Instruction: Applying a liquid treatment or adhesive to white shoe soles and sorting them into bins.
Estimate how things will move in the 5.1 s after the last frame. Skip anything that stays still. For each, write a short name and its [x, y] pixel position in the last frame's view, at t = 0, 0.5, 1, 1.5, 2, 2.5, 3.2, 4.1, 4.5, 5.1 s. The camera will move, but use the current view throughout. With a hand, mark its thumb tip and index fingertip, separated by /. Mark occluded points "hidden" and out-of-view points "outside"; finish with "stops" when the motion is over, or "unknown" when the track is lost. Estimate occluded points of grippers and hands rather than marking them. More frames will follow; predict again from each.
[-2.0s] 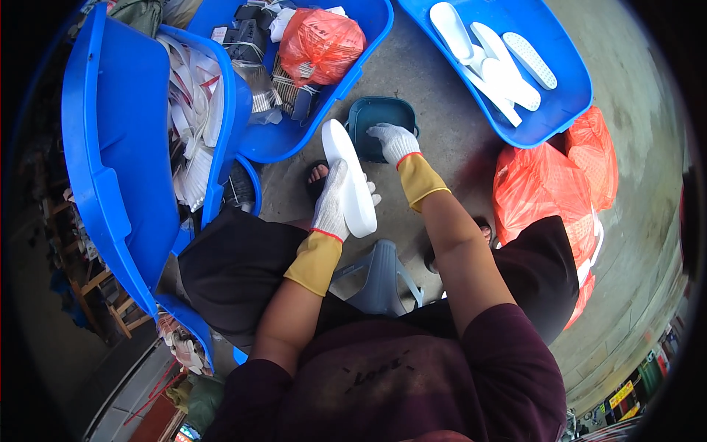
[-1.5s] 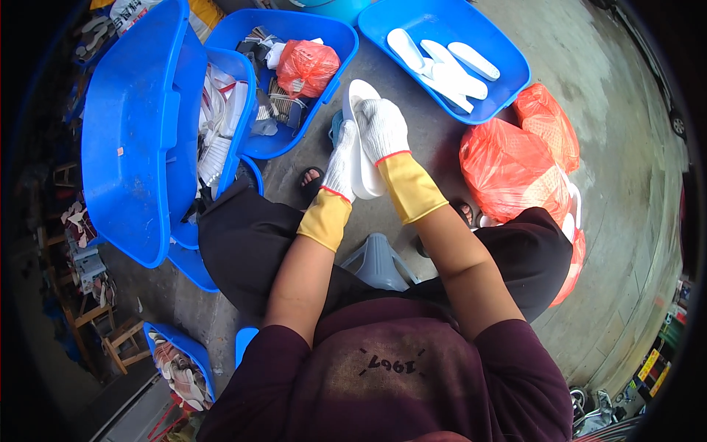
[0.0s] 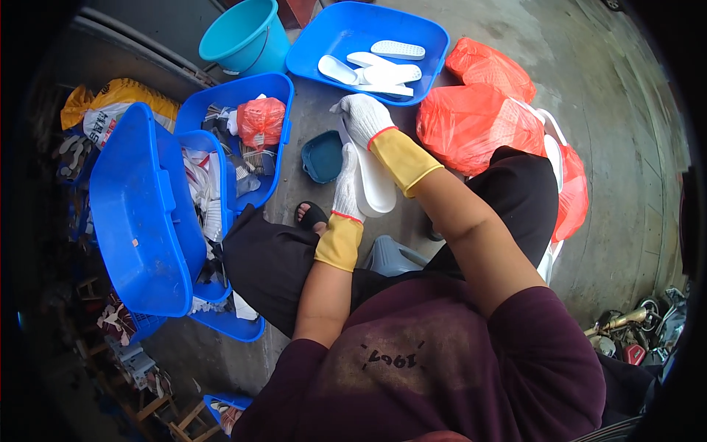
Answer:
white shoe sole: [370, 166] [348, 148] [368, 172] [351, 165] [341, 117] [336, 69] stops
white shoe sole: [553, 164] [553, 164] [553, 164] [553, 164] [553, 164] [551, 154] [447, 32] [315, 142] [352, 166] [331, 146]
left hand: [339, 147]/[363, 139] [318, 145]/[361, 144] [345, 146]/[370, 138] [339, 147]/[366, 138] [358, 83]/[379, 86] [364, 55]/[360, 64] [417, 41]/[433, 43] [295, 151]/[332, 136] [326, 145]/[354, 135] [304, 143]/[332, 131]
right hand: [341, 115]/[334, 113] [355, 185]/[355, 188] [341, 114]/[339, 111] [362, 134]/[364, 140] [393, 84]/[381, 83] [538, 173]/[561, 167] [440, 76]/[445, 63] [329, 183]/[342, 189] [313, 125]/[323, 125] [301, 121]/[316, 130]

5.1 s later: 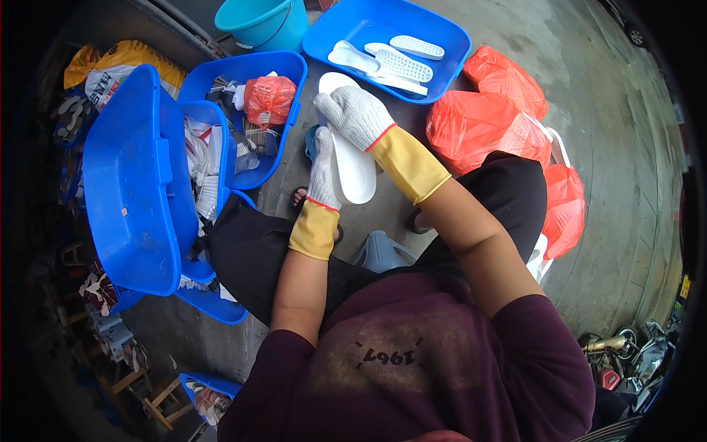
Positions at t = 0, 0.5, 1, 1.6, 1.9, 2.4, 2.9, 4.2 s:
white shoe sole: [348, 139] [322, 131] [346, 138] [351, 139] [376, 148] [355, 132] [366, 154] [367, 111]
left hand: [317, 131]/[347, 123] [297, 133]/[339, 120] [314, 128]/[340, 117] [321, 130]/[355, 119] [354, 132]/[389, 134] [330, 132]/[365, 128] [353, 133]/[375, 132] [371, 89]/[382, 92]
right hand: [319, 108]/[332, 120] [332, 176]/[343, 179] [309, 88]/[321, 89] [359, 131]/[367, 137] [369, 85]/[372, 91] [346, 162]/[350, 165] [371, 104]/[367, 106] [396, 133]/[398, 136]

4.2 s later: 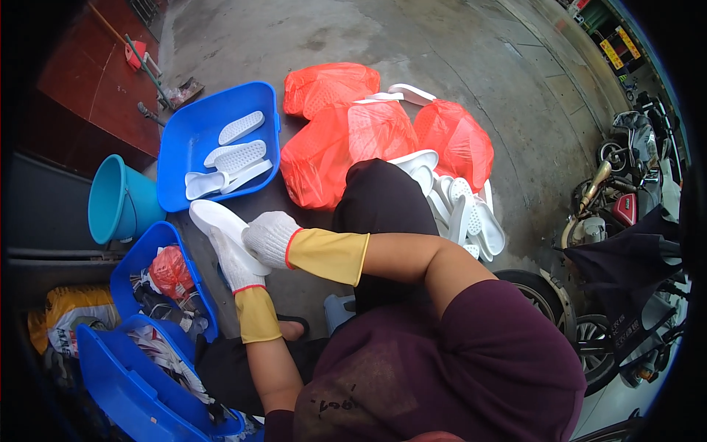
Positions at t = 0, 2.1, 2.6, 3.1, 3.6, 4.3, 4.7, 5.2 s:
white shoe sole: [230, 235] [215, 171] stops
white shoe sole: [383, 96] [334, 80] [278, 86] [262, 149] [272, 209] [293, 231] [309, 239] [331, 250]
white shoe sole: [368, 102] [341, 65] [286, 109] [254, 166] [266, 222] [294, 242] [300, 235] [310, 222]
small white shoe sole: hidden hidden hidden [386, 106] [386, 106] [406, 100] [415, 97] [234, 158]
left hand: [209, 231]/[224, 217] [282, 117]/[299, 129] [266, 118]/[270, 119] [251, 180]/[237, 169] [276, 242]/[268, 235] [309, 269]/[300, 268] [317, 250]/[308, 251] [226, 189]/[260, 171]
right hand: [255, 241]/[261, 239] [345, 88]/[331, 83] [297, 105]/[285, 96] [406, 96]/[408, 92] [423, 80]/[421, 73] [394, 110]/[399, 122] [416, 87]/[423, 74] [259, 165]/[228, 159]

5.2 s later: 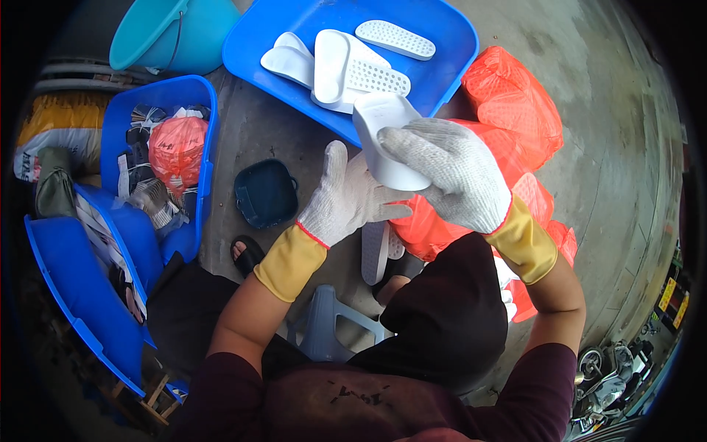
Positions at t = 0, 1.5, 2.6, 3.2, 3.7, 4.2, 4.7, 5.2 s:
small white shoe sole: [392, 140] [223, 184] [273, 250] [284, 213] [283, 233] [296, 209] [295, 165] [294, 47]
left hand: [327, 136]/[388, 143] [202, 213]/[227, 190] [236, 275]/[278, 251] [246, 241]/[287, 224] [249, 255]/[282, 232] [265, 223]/[304, 212] [289, 173]/[316, 171] [320, 149]/[323, 137]
right hand: [412, 179]/[383, 138] [214, 215]/[218, 209] [248, 187]/[245, 182] [289, 263]/[286, 261] [262, 219]/[251, 211] [293, 205]/[300, 207] [290, 193]/[289, 193] [364, 217]/[372, 217]

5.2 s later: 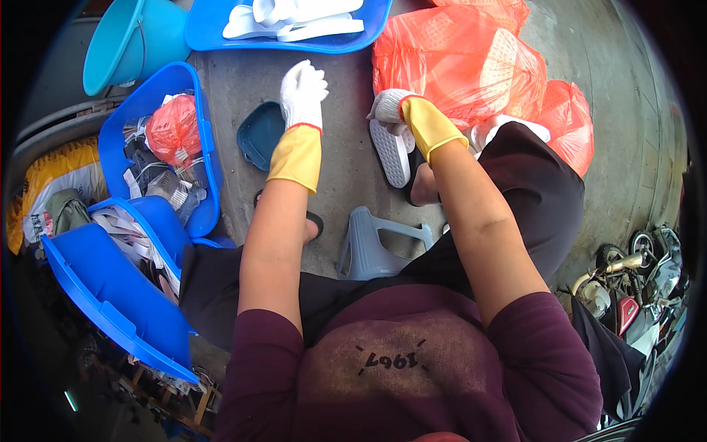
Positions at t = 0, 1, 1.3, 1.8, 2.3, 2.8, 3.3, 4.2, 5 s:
white shoe sole: [390, 152] [341, 168] [271, 159] [341, 174] [318, 174] [287, 165] [353, 168] [368, 164] [351, 165]
left hand: [306, 68]/[307, 62] [364, 166]/[331, 156] [255, 156]/[274, 135] [296, 152]/[345, 119] [280, 160]/[317, 127] [258, 166]/[313, 131] [309, 152]/[343, 124] [330, 151]/[372, 139] [315, 145]/[343, 132]
right hand: [372, 124]/[380, 125] [324, 142]/[328, 135] [269, 153]/[280, 157] [281, 110]/[275, 101] [274, 159]/[286, 156] [313, 217]/[335, 209] [291, 75]/[308, 73] [320, 93]/[328, 90] [308, 99]/[310, 98]

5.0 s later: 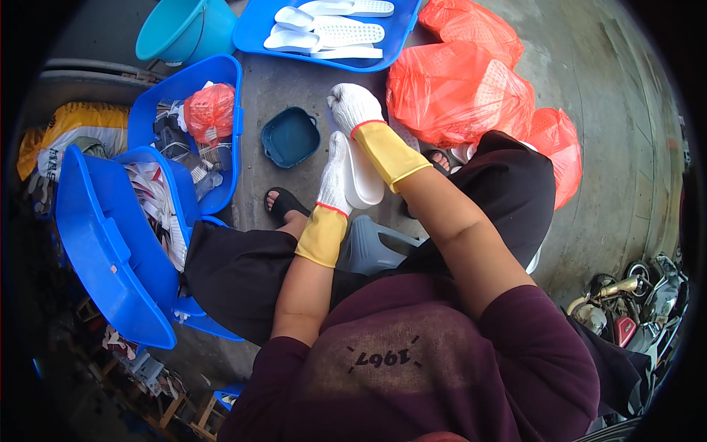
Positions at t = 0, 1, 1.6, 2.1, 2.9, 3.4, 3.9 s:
white shoe sole: [359, 160] [331, 41] stops
white shoe sole: [404, 135] [395, 132] [367, 141] [325, 135] [269, 182] [279, 181] [282, 171]
left hand: [331, 137]/[355, 132] [310, 71]/[306, 71] [356, 136]/[356, 140] [322, 159]/[348, 159] [254, 171]/[287, 149] [261, 162]/[282, 141] [263, 157]/[286, 142]
right hand: [329, 101]/[330, 101] [393, 133]/[408, 127] [373, 149]/[378, 155] [345, 150]/[345, 141] [311, 197]/[297, 206] [282, 166]/[280, 165] [267, 127]/[265, 130]

